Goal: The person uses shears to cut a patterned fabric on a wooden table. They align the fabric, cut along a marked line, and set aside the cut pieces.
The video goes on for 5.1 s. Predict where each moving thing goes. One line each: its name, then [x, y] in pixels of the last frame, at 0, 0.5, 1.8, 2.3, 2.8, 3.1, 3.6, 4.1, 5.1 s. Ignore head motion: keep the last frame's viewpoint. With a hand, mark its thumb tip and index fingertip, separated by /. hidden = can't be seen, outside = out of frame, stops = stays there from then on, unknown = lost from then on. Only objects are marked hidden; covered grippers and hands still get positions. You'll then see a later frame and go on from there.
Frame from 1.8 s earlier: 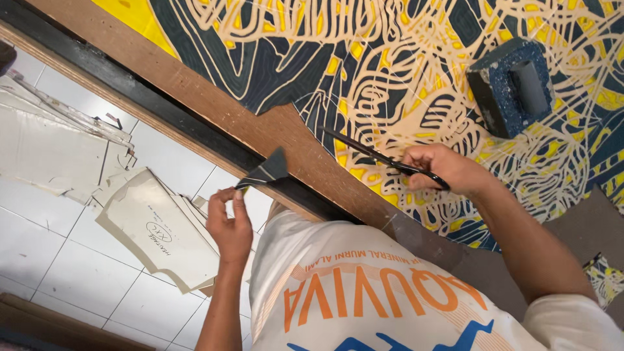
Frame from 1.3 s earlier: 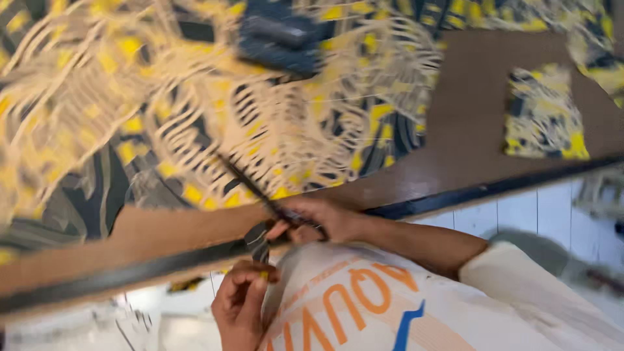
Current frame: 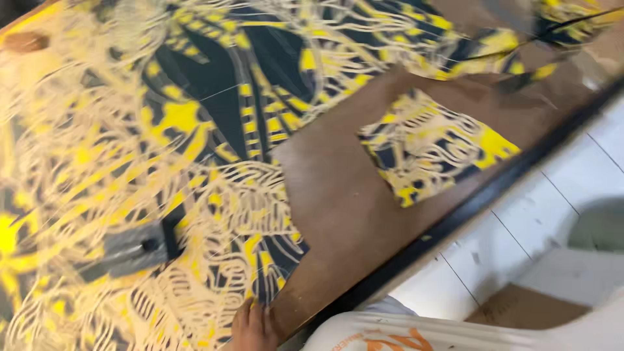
black tailor's shears: hidden hidden [332, 275] [334, 265] [329, 243] [329, 230] [310, 220] [298, 220] [263, 250]
left hand: [268, 300]/[257, 293] [268, 288]/[256, 280] [292, 269]/[287, 258] [294, 271]/[288, 257] [293, 269]/[287, 255] [296, 271]/[289, 255] [297, 270]/[289, 255] [296, 268]/[287, 252] [298, 263]/[289, 249]
right hand: [555, 61]/[568, 37] [423, 152]/[429, 148] [343, 297]/[354, 294] [342, 282]/[355, 278] [347, 253]/[359, 245] [347, 235]/[357, 225] [325, 226]/[332, 209] [313, 225]/[315, 207] [278, 254]/[286, 239]

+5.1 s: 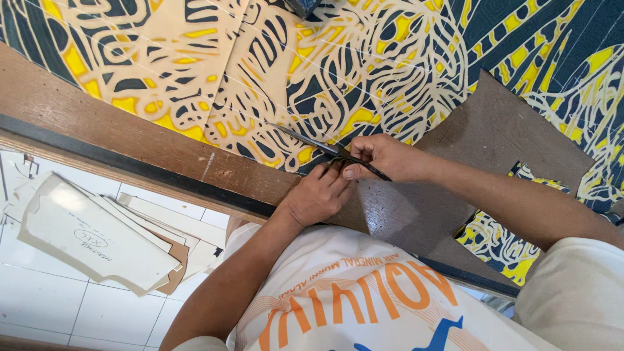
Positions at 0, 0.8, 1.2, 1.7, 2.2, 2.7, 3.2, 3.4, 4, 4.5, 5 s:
black tailor's shears: [333, 150] [236, 106] [218, 102] [209, 96] [184, 84] [147, 66] [117, 42] [112, 33] outside outside outside
left hand: [343, 194]/[351, 177] [349, 191]/[355, 173] [304, 187]/[301, 180] [167, 91]/[99, 46] [176, 97]/[101, 52] [177, 98]/[107, 55] [176, 98]/[111, 57] [177, 98]/[111, 58] [179, 100]/[112, 59] [182, 100]/[116, 59] [180, 97]/[125, 63]
right hand: [347, 176]/[360, 168] [255, 132]/[278, 130] [242, 127]/[266, 128] [239, 130]/[260, 126] [217, 122]/[241, 120] [187, 108]/[209, 109] [173, 90]/[196, 91] [171, 81]/[195, 81] [169, 31]/[195, 21] outside outside

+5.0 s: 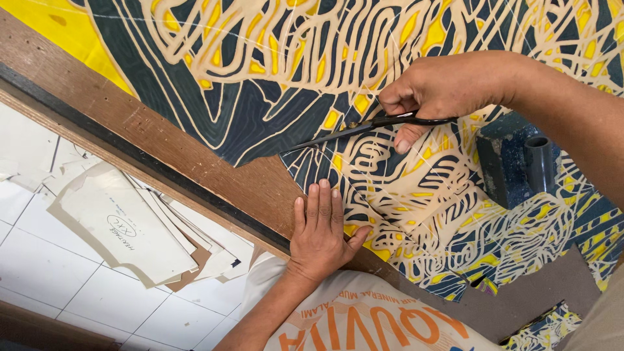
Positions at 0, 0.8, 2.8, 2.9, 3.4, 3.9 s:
black tailor's shears: [369, 126] [427, 215] [501, 342] stops
curved patterned fabric piece: [375, 232] [375, 232] hidden outside outside outside
left hand: [367, 228]/[333, 191] [356, 226]/[317, 188] [424, 301]/[431, 293] [433, 298]/[441, 288] [433, 307]/[457, 296] [411, 315]/[427, 305]
right hand: [394, 155]/[415, 120] [436, 245]/[445, 223] unknown

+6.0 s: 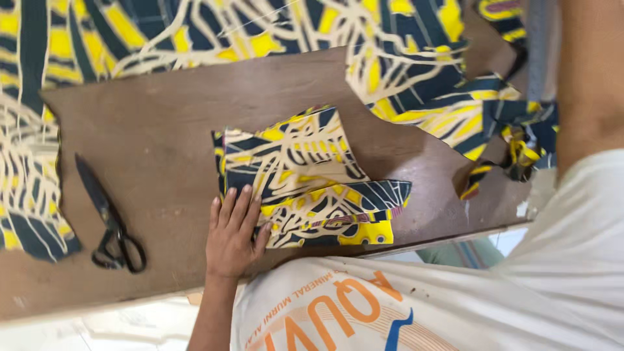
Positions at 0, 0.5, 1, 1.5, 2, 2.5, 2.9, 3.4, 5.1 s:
small white tailor's chalk: hidden hidden hidden [336, 203] [325, 204] [375, 180] [189, 206] outside hidden
left hand: [267, 224]/[257, 196] [275, 225]/[258, 193] [299, 214]/[290, 184] [309, 205]/[293, 169] [311, 205]/[293, 168] [303, 198]/[284, 165] [50, 211]/outside [6, 195]/outside outside

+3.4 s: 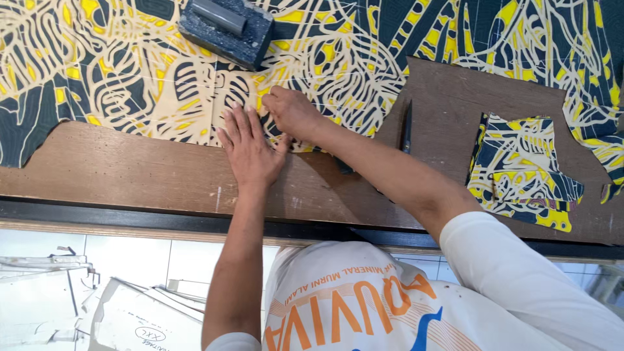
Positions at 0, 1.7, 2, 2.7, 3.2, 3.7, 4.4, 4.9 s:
black tailor's shears: [407, 132] [407, 132] [407, 132] [402, 159] [368, 210] [356, 178] [353, 161] [353, 159]
left hand: [290, 133]/[248, 101] [266, 158]/[233, 139] [297, 157]/[273, 141] [323, 188]/[325, 173] [310, 188]/[312, 179] [307, 167]/[309, 166] [300, 162]/[304, 165] [302, 164]/[306, 167]

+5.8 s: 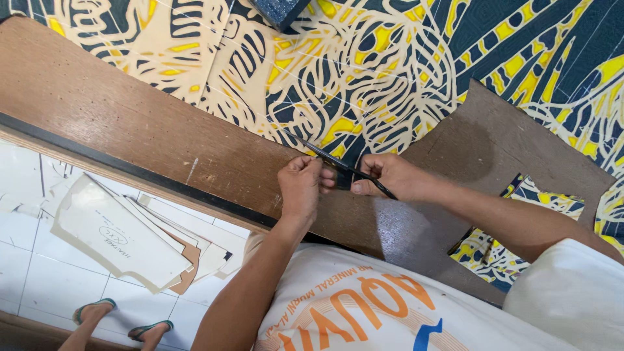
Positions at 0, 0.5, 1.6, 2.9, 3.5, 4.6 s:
black tailor's shears: [345, 168] [318, 151] [265, 108] [164, 48] [96, 18] [227, 120]
narrow patterned fabric strip: hidden hidden [285, 127] [251, 98] [237, 89] [99, 127]
left hand: [320, 158]/[324, 164] [320, 157]/[326, 163] [327, 156]/[332, 161] [333, 147]/[338, 152] [333, 146]/[340, 150] [37, 210]/[36, 207]
right hand: [354, 190]/[371, 186] [329, 172]/[346, 172] [274, 128]/[298, 131] [168, 63]/[209, 66] [98, 35]/[151, 39] [236, 136]/[257, 141]

